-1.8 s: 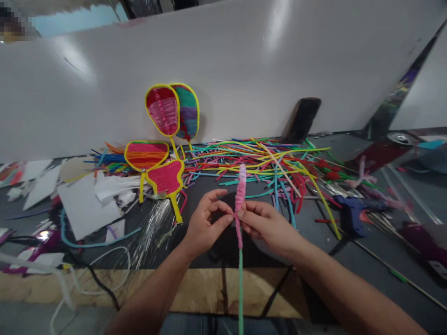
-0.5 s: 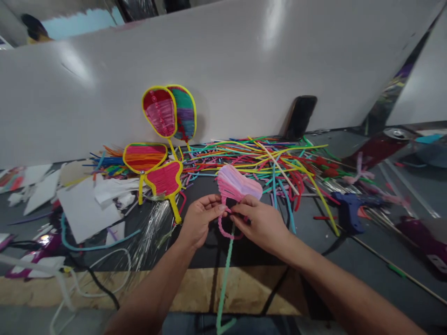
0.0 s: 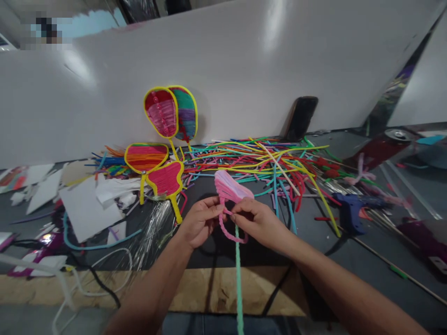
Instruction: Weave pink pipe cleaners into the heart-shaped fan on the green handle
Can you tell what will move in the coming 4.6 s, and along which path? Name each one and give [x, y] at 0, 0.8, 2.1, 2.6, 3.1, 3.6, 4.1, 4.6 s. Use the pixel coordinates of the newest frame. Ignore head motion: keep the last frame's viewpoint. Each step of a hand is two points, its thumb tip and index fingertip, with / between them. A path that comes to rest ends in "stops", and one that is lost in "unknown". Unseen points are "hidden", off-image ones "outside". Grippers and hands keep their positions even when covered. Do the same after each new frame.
pink heart-shaped pipe cleaner fan with green handle: [233, 194] [221, 192] [219, 188] [215, 189] [217, 190] [221, 189] [215, 187] [196, 186]
left hand: [226, 207]/[227, 202] [229, 205]/[225, 202] [224, 208]/[222, 207] [223, 206]/[218, 202] [227, 208]/[222, 204] [224, 204]/[220, 203] [226, 204]/[221, 202] [219, 200]/[216, 200]
right hand: [234, 216]/[231, 220] [234, 221]/[232, 223] [228, 228]/[219, 235] [231, 219]/[220, 231] [230, 226]/[222, 238] [230, 209]/[232, 219] [235, 202]/[234, 212] [240, 205]/[234, 196]

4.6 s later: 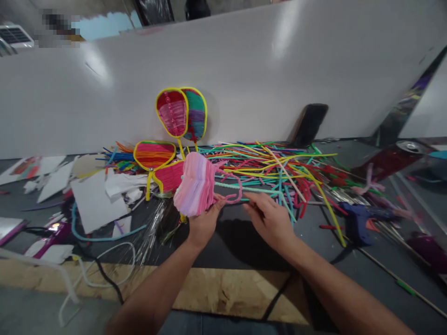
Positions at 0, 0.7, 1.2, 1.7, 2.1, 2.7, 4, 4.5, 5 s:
pink heart-shaped pipe cleaner fan with green handle: [203, 185] [203, 188] [214, 189] [206, 198] [209, 206] [200, 190] [199, 195] [200, 193] [209, 210]
left hand: [224, 200]/[222, 201] [226, 202]/[221, 202] [232, 205]/[225, 202] unknown
right hand: [246, 207]/[240, 198] [237, 214]/[233, 217] [245, 207]/[240, 206] [247, 208]/[239, 200] [242, 213]/[238, 206] [242, 212]/[237, 212] [241, 209]/[239, 203] [244, 203]/[238, 204] [242, 205]/[246, 223]

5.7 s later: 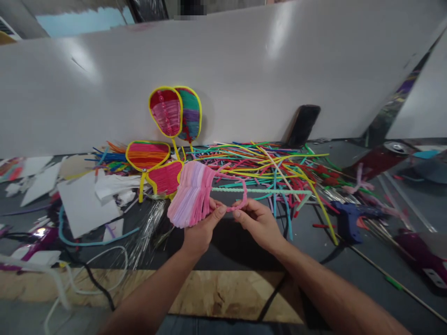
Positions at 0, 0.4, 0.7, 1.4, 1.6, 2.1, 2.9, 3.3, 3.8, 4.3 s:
pink heart-shaped pipe cleaner fan with green handle: [198, 194] [198, 195] [187, 183] [222, 179] [223, 176] [223, 178] [208, 185] [215, 190] stops
left hand: [222, 207]/[218, 209] [226, 209]/[222, 211] [211, 197]/[206, 196] [211, 202]/[213, 198] [213, 197]/[215, 196] [218, 198]/[216, 203] [207, 192]/[222, 197] [211, 195]/[228, 203] [208, 192]/[221, 198] [206, 220]/[213, 201]
right hand: [233, 213]/[233, 213] [235, 210]/[233, 213] [242, 218]/[236, 215] [234, 208]/[237, 210] [236, 205]/[239, 204] [232, 208]/[236, 205] [238, 204]/[237, 196] [239, 204]/[235, 203] [242, 203]/[239, 200] [242, 203]/[240, 203]

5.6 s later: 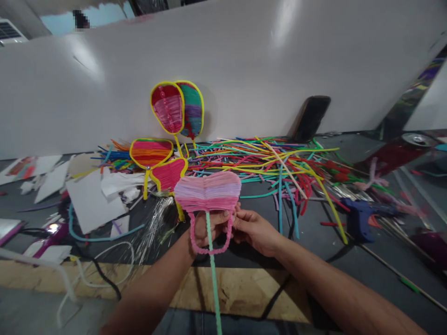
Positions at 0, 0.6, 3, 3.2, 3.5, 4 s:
pink heart-shaped pipe cleaner fan with green handle: [207, 196] [206, 195] [197, 213] [197, 208] [201, 206] [201, 207]
left hand: [233, 212]/[240, 210] [233, 205]/[229, 206] unknown
right hand: [230, 218]/[230, 226] [230, 224]/[230, 218] [227, 223]/[225, 240] [232, 214]/[231, 227] [235, 222]/[237, 220] [233, 218]/[238, 217]

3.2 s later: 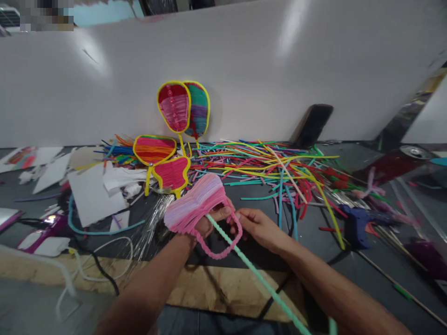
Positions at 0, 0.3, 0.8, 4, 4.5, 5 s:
pink heart-shaped pipe cleaner fan with green handle: [200, 207] [204, 204] [204, 205] [198, 209] [198, 211] [217, 185]
right hand: [234, 214]/[232, 227] [237, 222]/[238, 220] [235, 218]/[239, 217] [237, 222]/[234, 223] [236, 219]/[237, 226] [246, 202]/[245, 209]

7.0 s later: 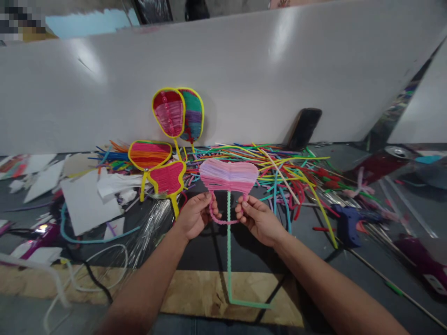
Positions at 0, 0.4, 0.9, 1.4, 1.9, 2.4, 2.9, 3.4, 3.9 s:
pink heart-shaped pipe cleaner fan with green handle: [229, 180] [227, 182] [230, 186] [230, 186] [233, 196] [238, 203] stops
left hand: [214, 194]/[215, 197] [212, 191]/[214, 198] [208, 188]/[214, 195] [215, 195]/[213, 190] [231, 211]/[229, 203] [239, 222]/[241, 210] [241, 222]/[242, 216] [234, 215]/[240, 214] [238, 219]/[237, 218]
right hand: [241, 202]/[241, 201] [247, 194]/[242, 198] [247, 195]/[246, 202] [248, 195]/[245, 201] [247, 201]/[244, 202] [238, 215]/[236, 214] [239, 213]/[237, 214] stops

